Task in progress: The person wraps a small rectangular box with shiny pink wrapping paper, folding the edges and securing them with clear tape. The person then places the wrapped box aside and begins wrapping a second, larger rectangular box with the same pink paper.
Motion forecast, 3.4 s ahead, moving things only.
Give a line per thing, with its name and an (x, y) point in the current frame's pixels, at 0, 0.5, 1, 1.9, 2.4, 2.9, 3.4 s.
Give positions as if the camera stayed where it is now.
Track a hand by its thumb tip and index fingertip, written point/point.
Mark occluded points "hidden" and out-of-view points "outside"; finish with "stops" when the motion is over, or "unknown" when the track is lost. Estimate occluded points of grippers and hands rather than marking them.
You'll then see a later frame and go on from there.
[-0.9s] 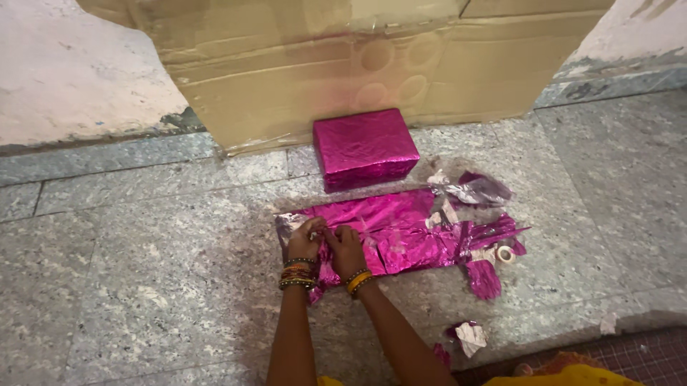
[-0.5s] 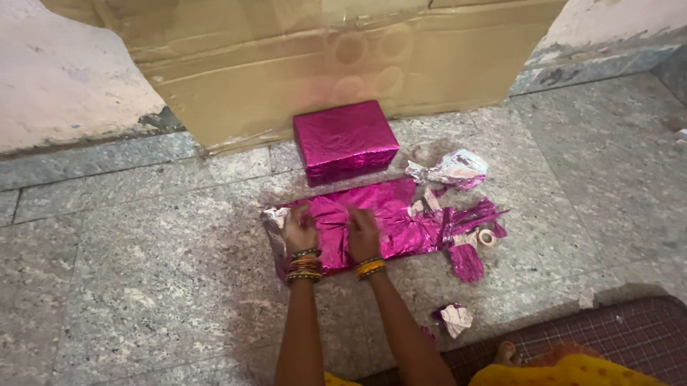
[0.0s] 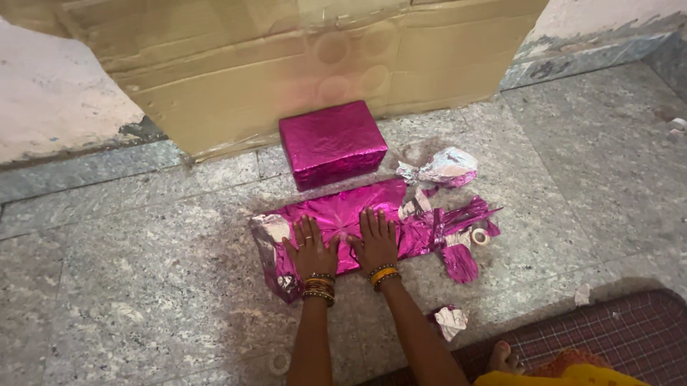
left hand: (337, 236)/(310, 218) (314, 227)/(299, 216) (269, 259)/(247, 261) (293, 247)/(288, 243) (280, 247)/(275, 241) (262, 266)/(255, 263) (269, 270)/(243, 253)
right hand: (350, 236)/(364, 210) (353, 232)/(364, 209) (297, 251)/(294, 233) (318, 242)/(312, 238) (305, 282)/(303, 278) (297, 293)/(296, 285) (292, 286)/(293, 279)

